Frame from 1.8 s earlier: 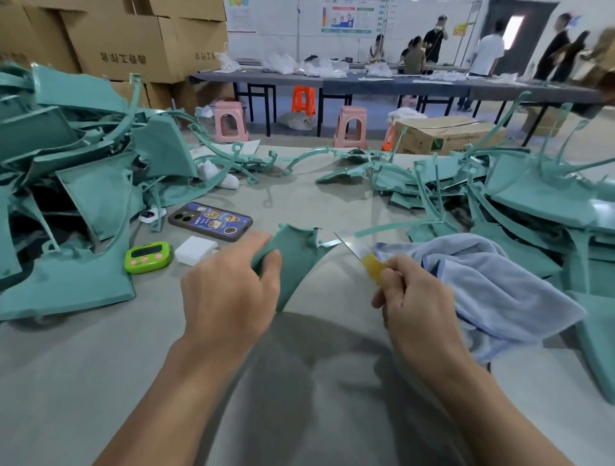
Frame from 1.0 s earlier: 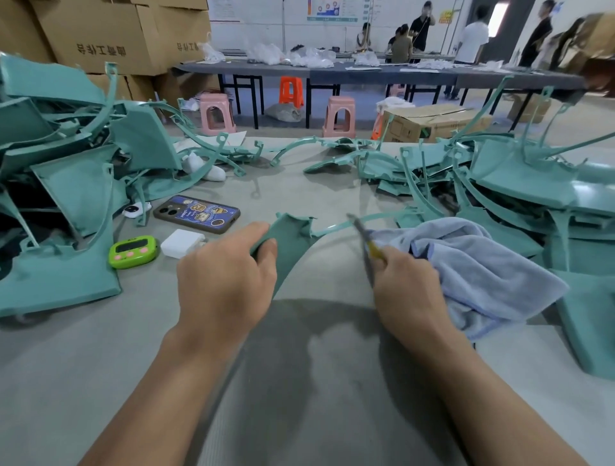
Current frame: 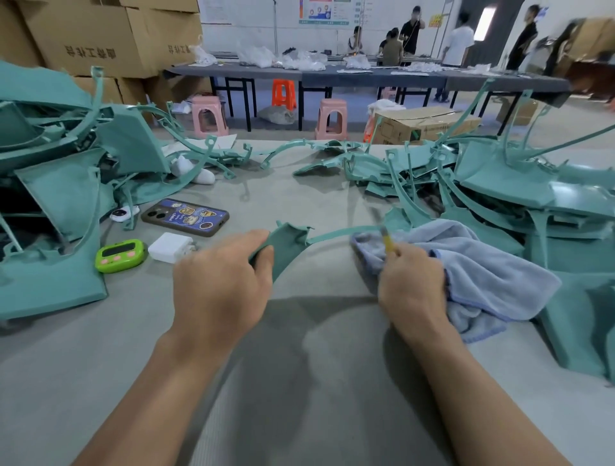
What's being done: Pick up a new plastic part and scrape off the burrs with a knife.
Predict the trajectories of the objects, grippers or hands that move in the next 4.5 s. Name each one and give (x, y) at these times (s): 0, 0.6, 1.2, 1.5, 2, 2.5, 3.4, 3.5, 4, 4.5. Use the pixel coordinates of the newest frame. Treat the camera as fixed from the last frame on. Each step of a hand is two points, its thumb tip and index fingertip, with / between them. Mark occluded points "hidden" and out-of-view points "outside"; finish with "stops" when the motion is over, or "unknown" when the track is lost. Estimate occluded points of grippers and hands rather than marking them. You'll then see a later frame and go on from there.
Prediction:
teal plastic part with curved arm: (285, 246) (272, 245) (294, 261) (269, 261) (256, 269) (258, 264) (247, 263) (247, 263) (247, 267) (263, 257)
yellow-handled knife: (386, 236) (398, 223) (395, 234) (368, 240) (379, 246) (327, 265) (320, 261) (333, 259) (383, 233) (283, 287)
left hand: (262, 248)/(259, 247) (251, 239)/(250, 231) (282, 252)/(248, 220) (259, 256)/(253, 251) (248, 260)/(240, 250) (243, 256)/(232, 244) (236, 256)/(227, 246) (236, 258)/(227, 247) (232, 265)/(232, 252) (242, 259)/(245, 256)
right hand: (393, 246)/(389, 259) (402, 241)/(395, 258) (381, 249)/(373, 249) (360, 256)/(349, 259) (386, 251)/(385, 273) (336, 271)/(350, 297) (331, 273)/(346, 296) (345, 264)/(357, 288) (388, 242)/(383, 261) (296, 294)/(304, 303)

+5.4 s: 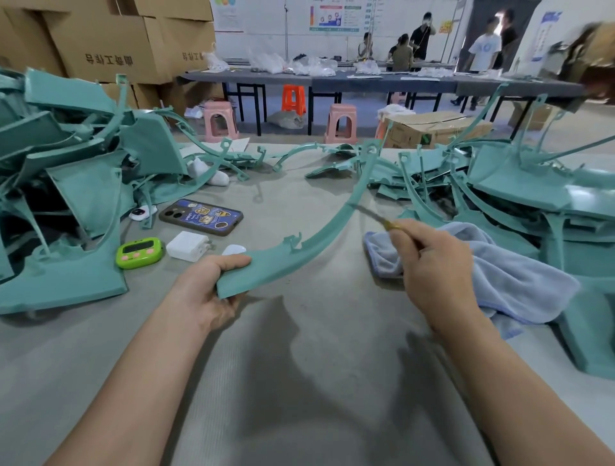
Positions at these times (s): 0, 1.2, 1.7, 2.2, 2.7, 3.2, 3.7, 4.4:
teal plastic part with curved arm: (272, 263) (283, 256) (282, 252) (285, 256) (289, 235) (190, 175) (327, 253) (307, 246)
yellow-handled knife: (384, 223) (289, 293) (292, 289) (372, 235) (368, 237) (343, 258) (390, 235) (384, 230)
left hand: (255, 264)/(256, 261) (256, 253)/(259, 254) (251, 252)/(251, 252) (264, 242)/(266, 236) (293, 256)/(297, 241) (191, 212)/(182, 193) (283, 273)/(304, 239) (256, 255)/(287, 236)
right hand: (396, 232)/(396, 241) (301, 303)/(311, 311) (305, 298)/(312, 311) (362, 249)/(350, 256) (358, 256)/(347, 256) (343, 276)/(328, 288) (390, 253)/(375, 270) (387, 250)/(377, 265)

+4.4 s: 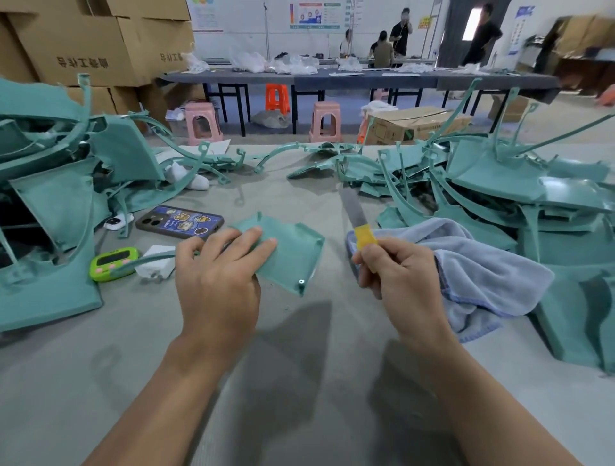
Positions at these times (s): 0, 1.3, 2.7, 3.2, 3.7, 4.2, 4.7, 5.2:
teal plastic part with curved arm: (285, 250) (285, 255) (273, 288) (246, 276) (250, 274) (263, 297) (266, 280) (295, 248)
yellow-handled knife: (362, 231) (351, 244) (340, 243) (313, 282) (317, 279) hidden hidden hidden
left hand: (233, 263)/(265, 241) (225, 272)/(260, 243) (238, 261)/(250, 253) (216, 255)/(224, 253) (219, 255)/(231, 249) (231, 255)/(245, 252) (228, 251)/(241, 247) (285, 292)/(283, 248)
right hand: (366, 250)/(356, 266) (355, 259)/(354, 278) (338, 262)/(329, 267) (324, 289)/(316, 284) (326, 282)/(315, 276) (351, 261)/(364, 271) (311, 295)/(292, 297) (335, 271)/(320, 279)

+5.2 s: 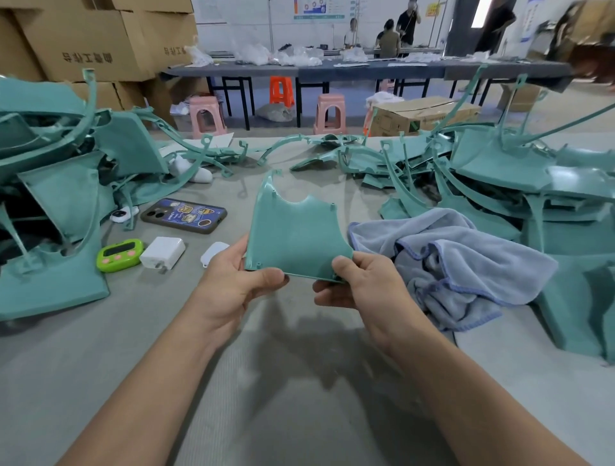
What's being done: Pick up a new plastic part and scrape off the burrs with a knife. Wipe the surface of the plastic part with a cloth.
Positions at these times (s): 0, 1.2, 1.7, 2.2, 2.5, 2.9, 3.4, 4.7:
teal plastic part with curved arm: (296, 238) (261, 244) (302, 244) (289, 240) (293, 238) (297, 239) (288, 259) (311, 274)
light blue cloth: (456, 262) (458, 254) (393, 274) (399, 276) (404, 275) (397, 277) (410, 280) (410, 279)
left hand: (286, 281)/(284, 238) (231, 228)/(247, 224) (298, 249)/(320, 238) (284, 245)/(304, 261) (284, 244)/(289, 275) (275, 236)/(292, 257) (266, 241)/(280, 260) (279, 236)/(322, 235)
right hand: (336, 261)/(321, 268) (411, 256)/(409, 253) (312, 272)/(320, 276) (297, 264)/(302, 253) (303, 270)/(321, 252) (285, 306)/(284, 283) (329, 263)/(337, 260) (346, 252)/(352, 245)

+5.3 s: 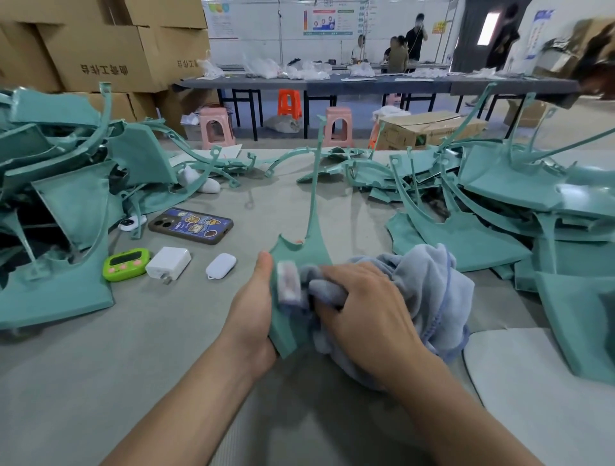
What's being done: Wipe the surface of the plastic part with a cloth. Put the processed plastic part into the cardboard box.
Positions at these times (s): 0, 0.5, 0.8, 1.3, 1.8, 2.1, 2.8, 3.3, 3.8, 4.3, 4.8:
teal plastic part with curved arm: (298, 274) (308, 304) (306, 270) (319, 320) (303, 311) (320, 314) (322, 280) (338, 280) outside hidden hidden
light blue cloth: (418, 298) (439, 296) (415, 306) (448, 299) (440, 300) (461, 294) (427, 294) stops
left hand: (264, 252)/(311, 279) (280, 260)/(319, 272) (275, 253)/(316, 286) (309, 324)/(330, 304) (303, 317)/(319, 295) (302, 319)/(323, 295) (323, 293)/(282, 246) (277, 265)/(290, 253) (566, 433)/(581, 384) unknown
right hand: (320, 296)/(322, 298) (364, 265)/(352, 269) (302, 319)/(286, 315) (370, 247)/(373, 267) (350, 295)/(343, 306) (385, 258)/(378, 266) (349, 274)/(332, 286) (354, 307)/(341, 291) outside unknown

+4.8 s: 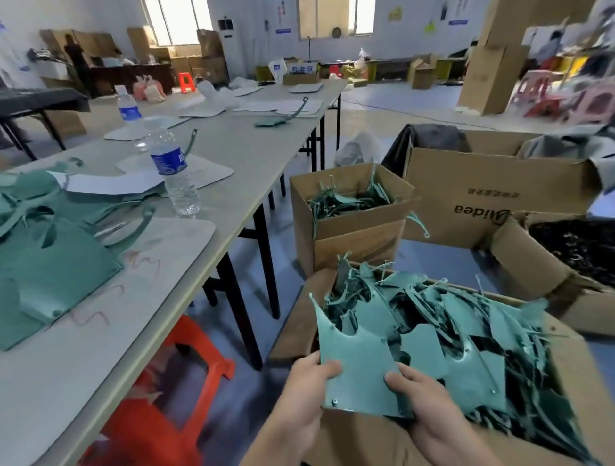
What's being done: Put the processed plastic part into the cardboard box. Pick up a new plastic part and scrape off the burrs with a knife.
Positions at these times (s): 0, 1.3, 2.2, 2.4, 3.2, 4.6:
left hand: (337, 371)/(349, 359) outside outside outside unknown
right hand: (384, 378)/(373, 369) outside outside outside unknown

